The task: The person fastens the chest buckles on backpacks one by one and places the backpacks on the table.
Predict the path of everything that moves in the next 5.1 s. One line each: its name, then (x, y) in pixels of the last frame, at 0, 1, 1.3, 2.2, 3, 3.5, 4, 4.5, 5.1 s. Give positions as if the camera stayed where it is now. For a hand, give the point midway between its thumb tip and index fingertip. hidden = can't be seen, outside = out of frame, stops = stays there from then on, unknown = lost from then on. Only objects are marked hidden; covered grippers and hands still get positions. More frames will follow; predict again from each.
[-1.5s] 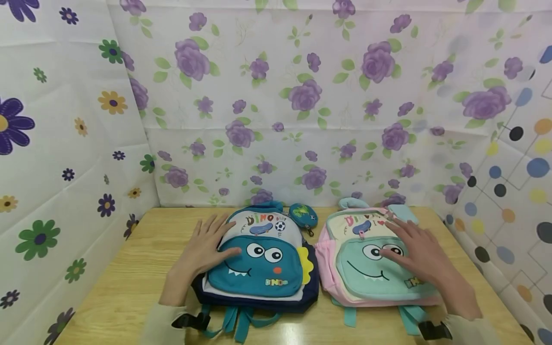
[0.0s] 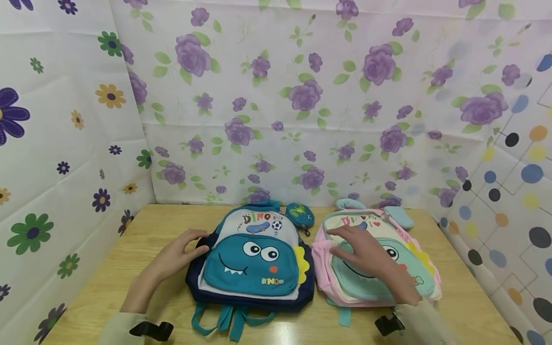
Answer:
navy and teal dinosaur backpack: (253, 260) (253, 260) (253, 260) (250, 258) (240, 252) (230, 249) (226, 244) stops
left hand: (208, 239) (202, 244) (204, 245) (204, 239) (195, 220) (192, 211) (196, 204) (209, 200) (226, 200)
right hand: (324, 239) (293, 254) (288, 258) (284, 262) (274, 266) (266, 272) (258, 270) (249, 271) (238, 273)

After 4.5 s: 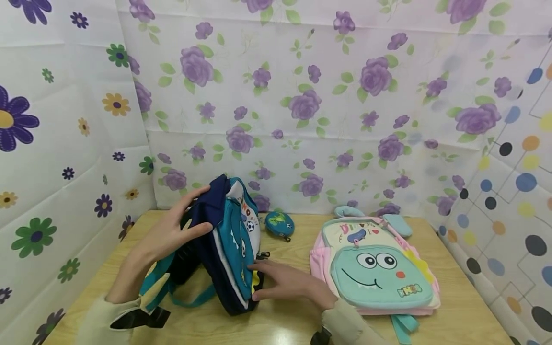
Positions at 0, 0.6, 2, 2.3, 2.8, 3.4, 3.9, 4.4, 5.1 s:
navy and teal dinosaur backpack: (224, 244) (225, 244) (250, 248) (257, 249) (266, 249) (268, 249) (267, 249) (268, 249) (274, 253)
left hand: (209, 205) (226, 205) (272, 208) (285, 212) (299, 219) (268, 220) (227, 231) (224, 242) (233, 243)
right hand: (247, 276) (236, 278) (289, 223) (292, 220) (301, 223) (306, 224) (308, 224) (309, 224) (315, 231)

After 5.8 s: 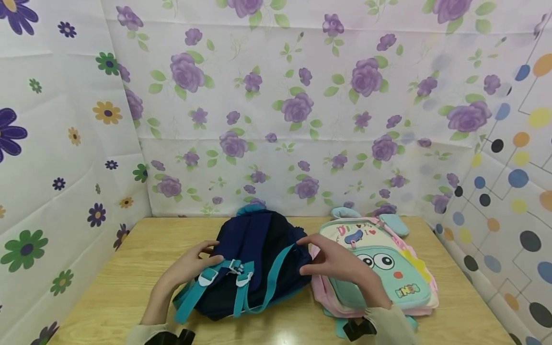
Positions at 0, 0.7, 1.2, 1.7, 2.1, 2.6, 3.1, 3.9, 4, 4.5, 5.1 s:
navy and teal dinosaur backpack: (256, 263) (244, 262) stops
left hand: (220, 247) (212, 247) (209, 249) (208, 245) (216, 241) (235, 243) (264, 246) (304, 251) (308, 253) (320, 261) (321, 265)
right hand: (295, 252) (283, 269) (275, 274) (282, 268) (294, 255) (306, 247) (316, 242) (330, 238) (332, 237) (336, 238) (347, 240)

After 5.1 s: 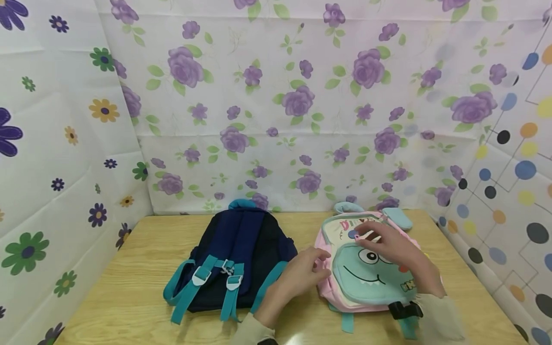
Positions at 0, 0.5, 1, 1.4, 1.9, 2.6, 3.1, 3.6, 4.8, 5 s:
pink and mint dinosaur backpack: (374, 261) (374, 261) (374, 261) (374, 261) (376, 260) (376, 261) (378, 262) (381, 259) (390, 251) (392, 249)
left hand: (325, 261) (325, 261) (328, 266) (332, 270) (335, 271) (337, 271) (337, 270) (337, 270) (344, 269) (346, 269)
right hand: (350, 235) (379, 234) (398, 235) (404, 239) (401, 242) (400, 242) (401, 243) (406, 236) (420, 219) (421, 217)

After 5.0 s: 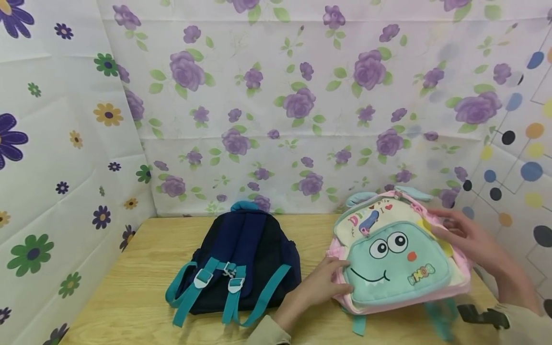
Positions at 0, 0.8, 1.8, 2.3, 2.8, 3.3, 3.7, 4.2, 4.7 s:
pink and mint dinosaur backpack: (394, 252) (400, 244) (404, 240) (396, 240) (385, 241) (377, 242) (362, 246) (348, 250) (337, 250)
left hand: (348, 272) (361, 272) (373, 271) (372, 272) (350, 254) (336, 221) (326, 210) (318, 210) (302, 216)
right hand: (424, 219) (427, 205) (404, 202) (383, 199) (366, 198) (357, 199) (338, 207) (315, 214) (315, 217)

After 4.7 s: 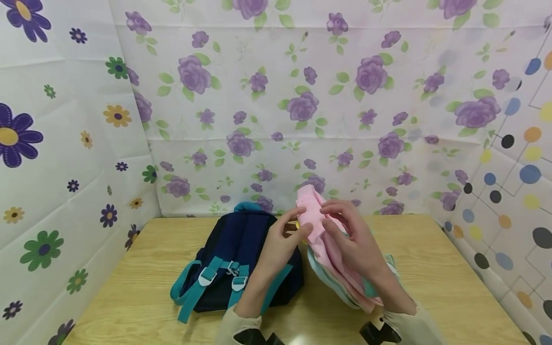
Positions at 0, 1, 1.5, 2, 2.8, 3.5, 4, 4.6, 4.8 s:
pink and mint dinosaur backpack: (340, 249) (338, 250) (338, 250) (344, 251) (354, 254) (361, 257) stops
left hand: (305, 215) (292, 225) (291, 228) (296, 234) (307, 247) (311, 256) (310, 256) (332, 248) (346, 247)
right hand: (318, 216) (355, 228) (366, 236) (367, 246) (377, 252) (384, 256) (383, 253) stops

